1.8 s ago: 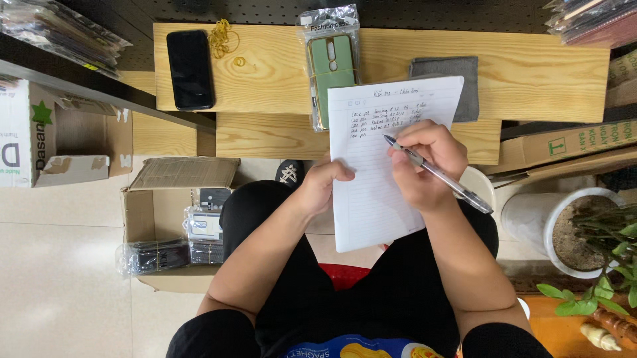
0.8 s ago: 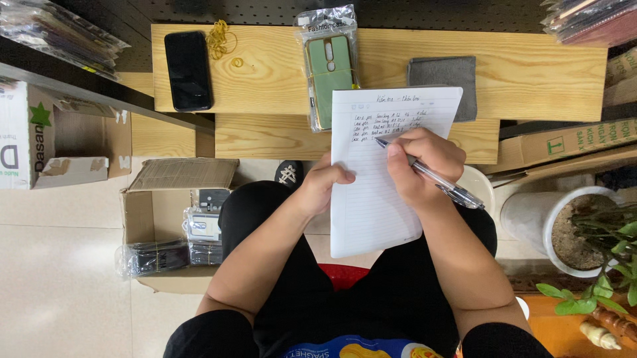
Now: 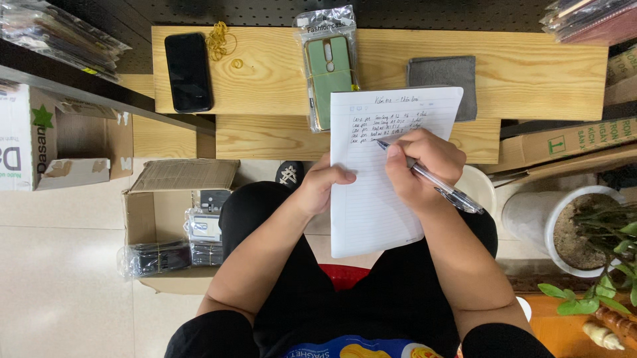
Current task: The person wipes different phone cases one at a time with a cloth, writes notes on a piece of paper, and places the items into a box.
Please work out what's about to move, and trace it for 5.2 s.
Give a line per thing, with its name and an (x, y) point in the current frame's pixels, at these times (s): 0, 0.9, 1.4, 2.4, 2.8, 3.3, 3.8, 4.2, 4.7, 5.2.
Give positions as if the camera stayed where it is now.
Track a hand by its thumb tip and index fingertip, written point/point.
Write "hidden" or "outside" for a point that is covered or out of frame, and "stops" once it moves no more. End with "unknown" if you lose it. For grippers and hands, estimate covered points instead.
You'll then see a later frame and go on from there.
clear ballpoint pen: (430, 176) (431, 176) (436, 175) (433, 174) (433, 175) (446, 172) (441, 172) (442, 170) (443, 172) (449, 172)
left hand: (357, 185)/(377, 155) (357, 184)/(376, 157) (354, 181)/(373, 153) (353, 180)/(370, 151) (353, 179)/(372, 149) (349, 178)/(370, 147) (347, 176)/(368, 147) (348, 178)/(366, 146) (347, 178)/(366, 144) (343, 172)/(365, 142)
right hand: (391, 140)/(403, 169) (395, 142)/(407, 170) (398, 142)/(407, 167) (394, 140)/(406, 167) (397, 140)/(407, 169) (410, 139)/(419, 165) (401, 139)/(412, 165) (404, 137)/(414, 164) (407, 138)/(416, 167) (412, 137)/(421, 164)

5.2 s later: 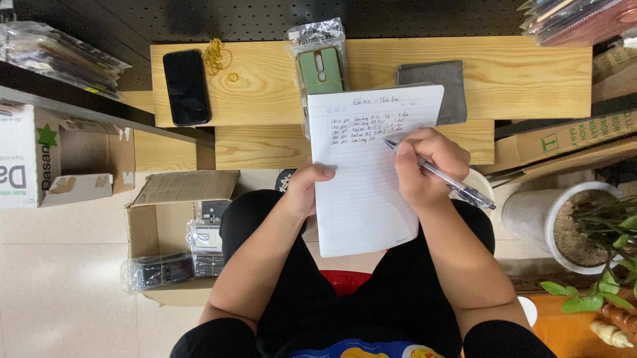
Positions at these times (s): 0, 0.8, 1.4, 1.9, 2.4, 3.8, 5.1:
white lined notebook: (369, 171) (368, 171) (367, 173) (364, 167) (375, 159) (531, 184) (509, 267)
clear ballpoint pen: (439, 173) (431, 171) (435, 170) (452, 141) (441, 109) hidden (592, 263)
bundle of green phone cases in plastic: (318, 75) (318, 75) (318, 75) (318, 75) (318, 75) (326, 83) (175, 195)
left hand: (338, 177)/(358, 147) (326, 154)/(359, 150) (328, 154)/(360, 149) (328, 146)/(356, 137) (348, 140)/(357, 145) (305, 129)/(315, 111) (222, 94)/(206, 89)
right hand: (402, 141)/(412, 166) (392, 142)/(404, 166) (398, 141)/(408, 166) (440, 106)/(448, 87) (415, 109)/(429, 80) (582, 155)/(607, 133) (572, 253)/(572, 259)

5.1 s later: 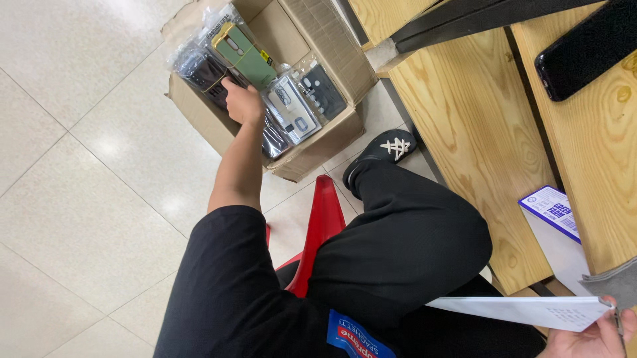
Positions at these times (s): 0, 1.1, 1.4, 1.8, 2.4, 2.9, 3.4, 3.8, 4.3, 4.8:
white lined notebook: (527, 310) (389, 113) stops
clear ballpoint pen: (617, 320) (444, 86) (450, 97) (426, 87) (423, 85) (428, 85) stops
left hand: (246, 93)/(231, 86) (410, 153)/(404, 116) (400, 158)/(404, 121) (408, 150)/(407, 114) (436, 203)/(432, 168) (439, 139)/(425, 178) (439, 158)/(418, 176) (435, 159)/(427, 179) (439, 152)/(456, 127) (425, 164)/(453, 157)
right hand: (597, 306)/(595, 312) (442, 66)/(448, 56) (445, 72)/(426, 68) (405, 91)/(404, 84) (404, 80)/(405, 93) (410, 80)/(410, 92) (408, 82)/(409, 95) (410, 83)/(410, 96) stops

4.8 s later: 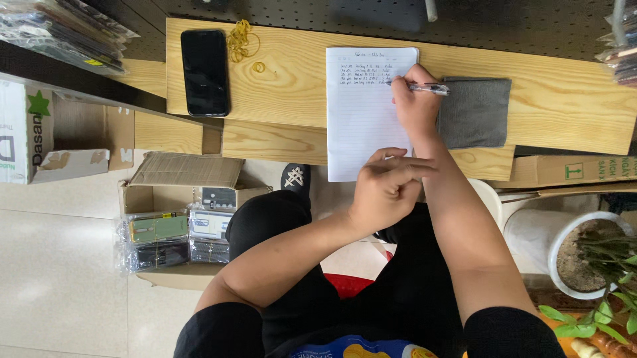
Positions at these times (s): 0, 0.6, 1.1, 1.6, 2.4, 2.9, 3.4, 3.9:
white lined notebook: (371, 114) (371, 114) (371, 114) (371, 114) (371, 114) (375, 116) (403, 114) (578, 131)
clear ballpoint pen: (418, 87) (417, 87) (419, 86) (431, 81) (414, 107) (402, 131) (468, 133) hidden
left hand: (408, 178)/(438, 174) (436, 200)/(456, 189) (425, 197)/(457, 174) (428, 194)/(444, 185) (356, 124)/(349, 103) (344, 111)/(325, 85) (381, 107)/(381, 97) (402, 166)/(402, 148)
right hand: (399, 84)/(398, 94) (402, 84)/(402, 99) (402, 82)/(400, 96) (406, 82)/(414, 93) (398, 97)/(396, 109) (390, 137)/(399, 118) (435, 110)/(441, 108) (625, 123)/outside

